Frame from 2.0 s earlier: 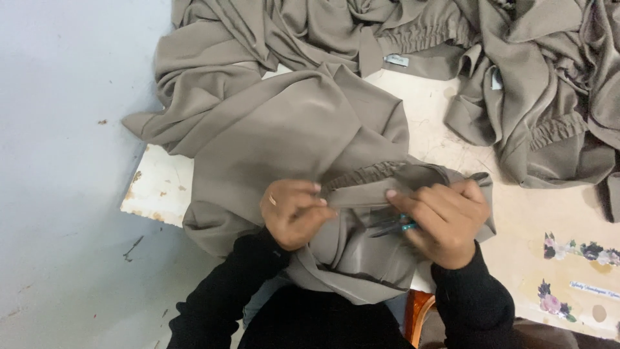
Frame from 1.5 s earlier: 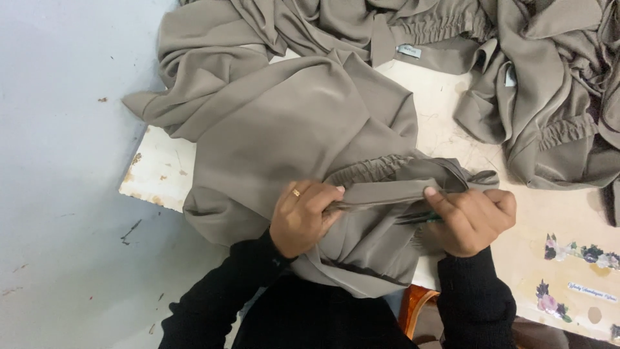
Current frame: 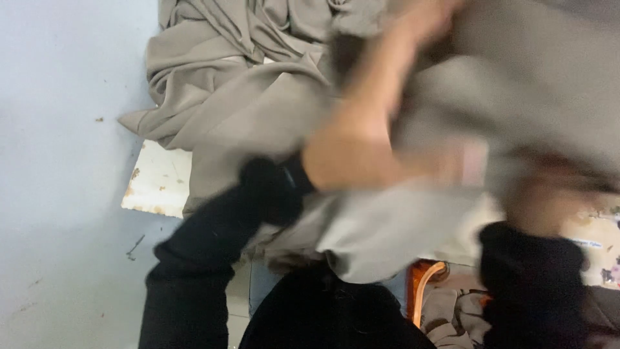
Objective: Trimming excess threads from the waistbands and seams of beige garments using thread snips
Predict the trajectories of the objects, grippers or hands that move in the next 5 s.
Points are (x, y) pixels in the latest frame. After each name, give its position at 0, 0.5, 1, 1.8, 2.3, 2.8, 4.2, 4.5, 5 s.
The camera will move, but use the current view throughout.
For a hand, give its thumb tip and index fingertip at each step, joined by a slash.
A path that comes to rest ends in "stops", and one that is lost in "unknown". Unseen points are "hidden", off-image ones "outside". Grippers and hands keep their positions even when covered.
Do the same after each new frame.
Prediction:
teal thread snips: hidden hidden hidden (404, 28) (442, 199) hidden (447, 106) (429, 129) (489, 98)
beige elastic-waist trousers: (484, 145) (539, 329) (530, 311) hidden hidden hidden hidden hidden hidden
beige elastic-waist trousers: (379, 13) (379, 13) (379, 13) outside (355, 107) (535, 213) (379, 107) (378, 108) (341, 67)
left hand: (474, 163)/(462, 22) (483, 321)/(490, 320) (383, 168)/(382, 130) (401, 138)/(379, 89) (452, 207)/(448, 168) (464, 187)/(489, 178) (233, 50)/(194, 30) (379, 120)/(373, 113) (162, 30)/(164, 45)

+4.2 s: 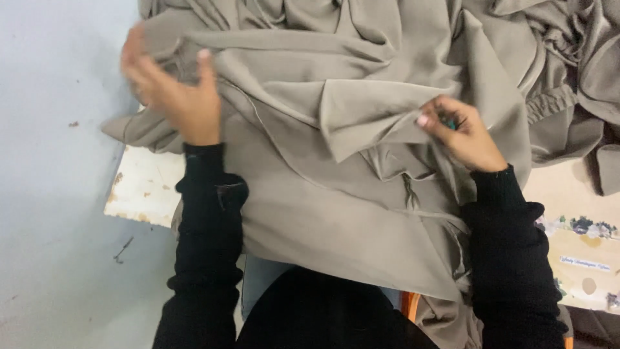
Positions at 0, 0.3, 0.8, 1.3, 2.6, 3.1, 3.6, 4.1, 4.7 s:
teal thread snips: (449, 121) (429, 148) (497, 116) (428, 144) (442, 143) (395, 160) (404, 156) (396, 159) (398, 160)
beige elastic-waist trousers: (373, 126) (370, 130) (331, 81) (327, 93) (333, 88) (335, 91) (329, 90) stops
left hand: (212, 59)/(166, 39) (374, 136)/(368, 127) (137, 33)/(139, 50) (380, 169)/(387, 129) (376, 169)/(356, 139) (377, 181)/(380, 164) (374, 160)/(380, 126) (377, 175)/(381, 128) (376, 177)/(386, 127)
right hand: (415, 127)/(418, 127) (399, 158)/(408, 132) (459, 118)/(464, 117) (383, 159)/(402, 128) (393, 147)/(403, 129) (389, 156)/(386, 150) (382, 147)/(400, 144) (380, 152)/(398, 152) (379, 153)/(397, 150)

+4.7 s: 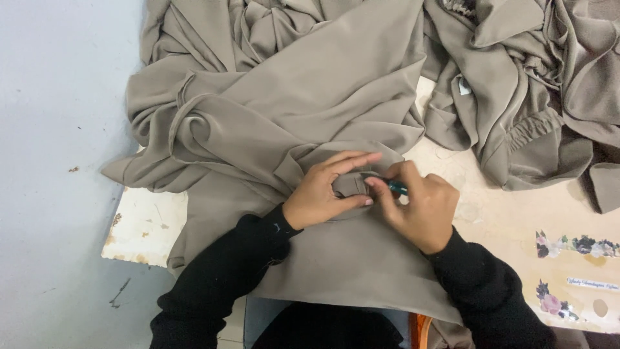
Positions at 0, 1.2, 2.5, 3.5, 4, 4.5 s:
teal thread snips: (392, 185) (417, 170) (384, 189) (415, 191) (415, 172) (383, 176)
left hand: (372, 203)/(378, 154) (359, 175)/(382, 160) (368, 199)/(384, 159) (367, 201)/(357, 176) (354, 169)/(333, 168) (347, 168)/(343, 157)
right hand: (374, 179)/(391, 175) (392, 179)/(406, 152) (380, 190)/(390, 185) (389, 192)/(394, 183) (396, 172)/(407, 154) (388, 179)/(389, 172)

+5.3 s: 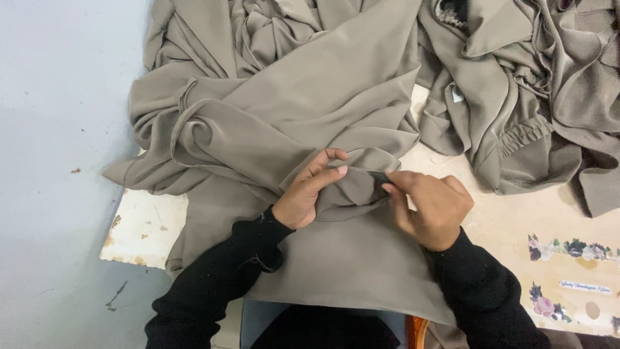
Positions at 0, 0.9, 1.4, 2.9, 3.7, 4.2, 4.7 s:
teal thread snips: (381, 177) (484, 156) (407, 192) (391, 201) (480, 159) (507, 184) (544, 153)
beige elastic-waist trousers: (320, 126) (333, 128) (326, 134) (342, 137) (352, 146) (359, 148) (364, 152)
left hand: (343, 173)/(343, 159) (257, 146)/(256, 137) (362, 202)/(355, 195) (347, 206)/(356, 197) (284, 162)/(293, 164) (303, 158)/(311, 147) (236, 139)/(242, 142)
right hand: (388, 181)/(389, 175) (469, 137)/(470, 139) (374, 200)/(371, 184) (371, 201)/(374, 162) (461, 150)/(457, 140) (465, 175)/(468, 173) (508, 143)/(509, 146)

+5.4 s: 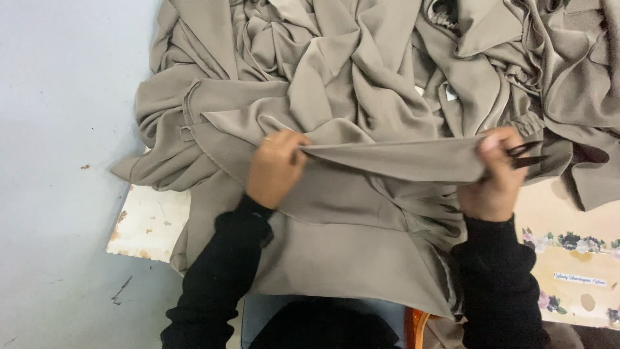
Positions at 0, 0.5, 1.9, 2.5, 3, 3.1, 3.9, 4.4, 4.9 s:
teal thread snips: (523, 155) (562, 140) (430, 169) (442, 159) (481, 144) (426, 171) (400, 178) (408, 172) (369, 192)
beige elastic-waist trousers: (358, 145) (361, 148) (345, 144) (349, 149) (355, 142) (346, 143) (341, 133) (345, 140) (342, 136)
left hand: (299, 154)/(310, 148) (295, 148)/(300, 156) (343, 184)/(344, 185) (333, 194)/(335, 176) (254, 125)/(273, 116) (219, 111)/(259, 108) (268, 133)/(226, 93) (301, 140)/(297, 147) (307, 161)/(303, 151)
right hand: (481, 144)/(480, 150) (526, 123)/(533, 125) (383, 164)/(397, 136) (408, 153)/(409, 151) (451, 132)/(464, 126) (396, 169)/(398, 168) (374, 178)/(372, 180) (378, 176)/(381, 173) (356, 209)/(359, 186)

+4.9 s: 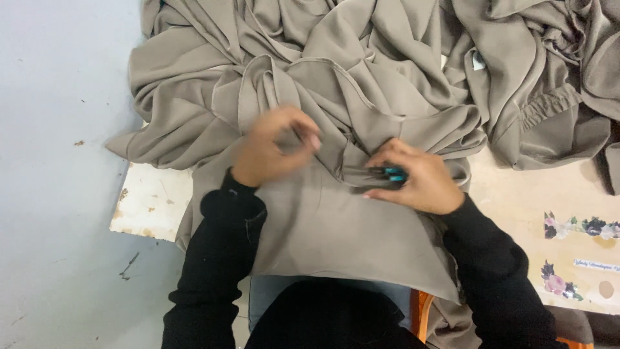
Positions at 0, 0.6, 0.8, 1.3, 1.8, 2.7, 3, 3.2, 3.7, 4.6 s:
teal thread snips: (383, 174) (420, 148) (418, 151) (408, 170) (407, 176) (412, 173) (416, 173) (415, 125) (420, 337) (412, 131)
beige elastic-waist trousers: (354, 111) (349, 117) (345, 126) (345, 122) (345, 124) (345, 125) (345, 125) (344, 125) (369, 178) (367, 194)
left hand: (317, 141)/(313, 130) (354, 164)/(359, 173) (367, 205)/(374, 210) (363, 170)/(371, 170) (362, 172)/(370, 176) (361, 172)/(372, 177) (363, 176)/(371, 182) (361, 235)/(372, 235) (329, 185)/(376, 194) (352, 121)/(350, 114)
right hand: (368, 192)/(372, 168) (393, 147)/(400, 148) (382, 152)/(413, 102) (391, 173)/(395, 161) (390, 177)/(395, 168) (394, 174)/(396, 166) (395, 166)/(397, 160) (393, 141)/(420, 97) (429, 335)/(400, 335) (388, 144)/(389, 129)

